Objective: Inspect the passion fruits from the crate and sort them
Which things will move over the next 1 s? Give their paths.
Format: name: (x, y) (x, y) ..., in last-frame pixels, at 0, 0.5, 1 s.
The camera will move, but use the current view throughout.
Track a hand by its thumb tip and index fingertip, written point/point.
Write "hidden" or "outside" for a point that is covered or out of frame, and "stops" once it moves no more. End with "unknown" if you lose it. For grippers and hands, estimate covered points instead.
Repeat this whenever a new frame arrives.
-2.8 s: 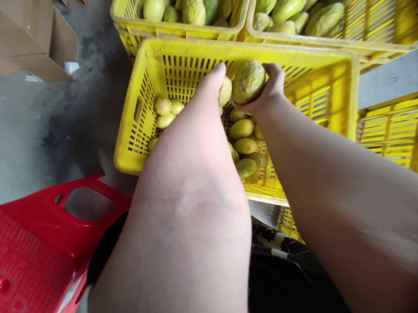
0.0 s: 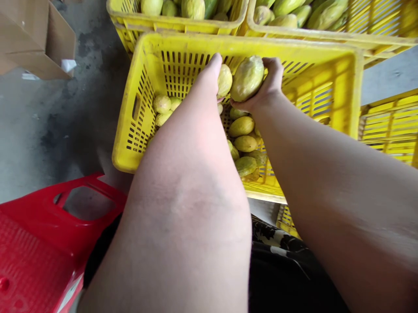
left hand: (221, 58)/(220, 72) (235, 57)/(224, 71) (207, 53)/(215, 70)
right hand: (263, 52)/(246, 66) (255, 53)/(242, 65) (242, 47)/(236, 58)

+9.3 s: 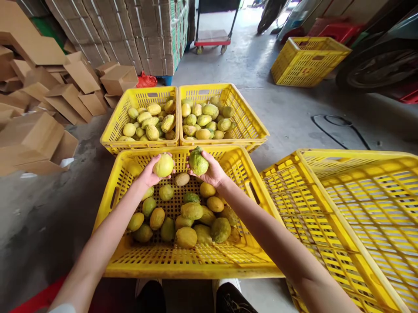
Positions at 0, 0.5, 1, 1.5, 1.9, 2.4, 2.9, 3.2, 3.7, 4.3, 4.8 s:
round smooth yellow passion fruit: (164, 165) (174, 163) (169, 180) (161, 179) (161, 174) (165, 176) (165, 177) (168, 178) (169, 181) (169, 178) (172, 183)
bumpy green and yellow passion fruit: (199, 163) (199, 160) (195, 176) (202, 179) (206, 175) (199, 177) (200, 177) (196, 176) (193, 180) (198, 183) (197, 186)
left hand: (164, 149)/(171, 156) (168, 154)/(178, 152) (162, 173)/(171, 167) (154, 166)/(169, 165) (152, 171)/(164, 165) (158, 170)/(172, 167) (157, 168)/(170, 165) (160, 171)/(174, 166) (164, 169)/(176, 168) (162, 170)/(176, 168) (165, 174)/(179, 171)
right hand: (197, 149)/(190, 153) (200, 148)/(192, 152) (203, 168)/(195, 168) (206, 167)/(195, 169) (209, 166)/(200, 167) (206, 174)/(196, 169) (205, 167)/(195, 168) (202, 170)/(195, 168) (201, 173)/(193, 170) (202, 174)/(195, 171) (198, 173)/(188, 177)

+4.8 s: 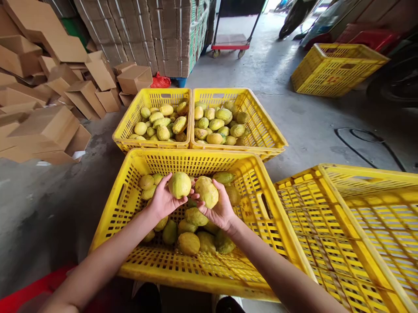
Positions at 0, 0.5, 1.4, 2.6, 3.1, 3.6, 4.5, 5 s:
right hand: (208, 178)/(197, 181) (211, 181)/(200, 177) (209, 178)/(201, 178) (212, 176)/(206, 174) stops

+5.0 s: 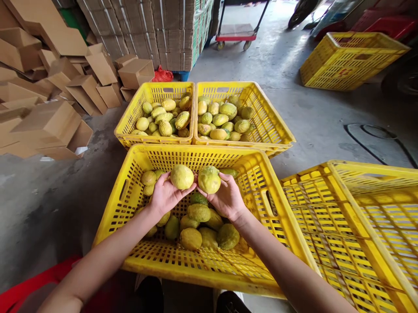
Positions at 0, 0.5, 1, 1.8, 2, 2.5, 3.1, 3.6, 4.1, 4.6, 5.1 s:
left hand: (171, 171)/(184, 167) (173, 172)/(186, 168) (180, 172)/(188, 168) (179, 174)/(186, 168) (177, 174)/(187, 170) (179, 173)/(188, 170) (175, 173)/(184, 167) (178, 175)/(187, 172) (177, 174)/(190, 173) (175, 174)/(184, 169) (179, 174)/(185, 171)

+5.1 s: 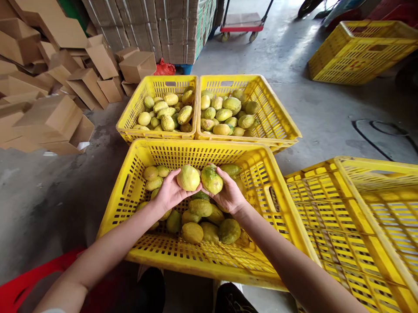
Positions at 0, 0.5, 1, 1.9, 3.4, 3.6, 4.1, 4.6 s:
round smooth yellow passion fruit: (189, 178) (187, 177) (189, 179) (188, 183) (174, 176) (184, 186) (186, 178) (185, 193)
bumpy green and yellow passion fruit: (212, 179) (209, 175) (210, 181) (208, 183) (197, 186) (200, 191) (214, 181) (228, 184)
left hand: (182, 169)/(188, 166) (185, 169)/(184, 163) (182, 170)/(190, 166) (185, 173)/(189, 172) (174, 164)/(180, 170) (190, 167)/(191, 174) (181, 161)/(186, 164) (184, 174)/(186, 177)
right hand: (213, 168)/(209, 167) (214, 168)/(207, 165) (210, 169)/(210, 165) (207, 172)/(203, 173) (195, 174)/(191, 178) (191, 173)/(194, 174) (213, 163)/(209, 163) (228, 163)/(219, 170)

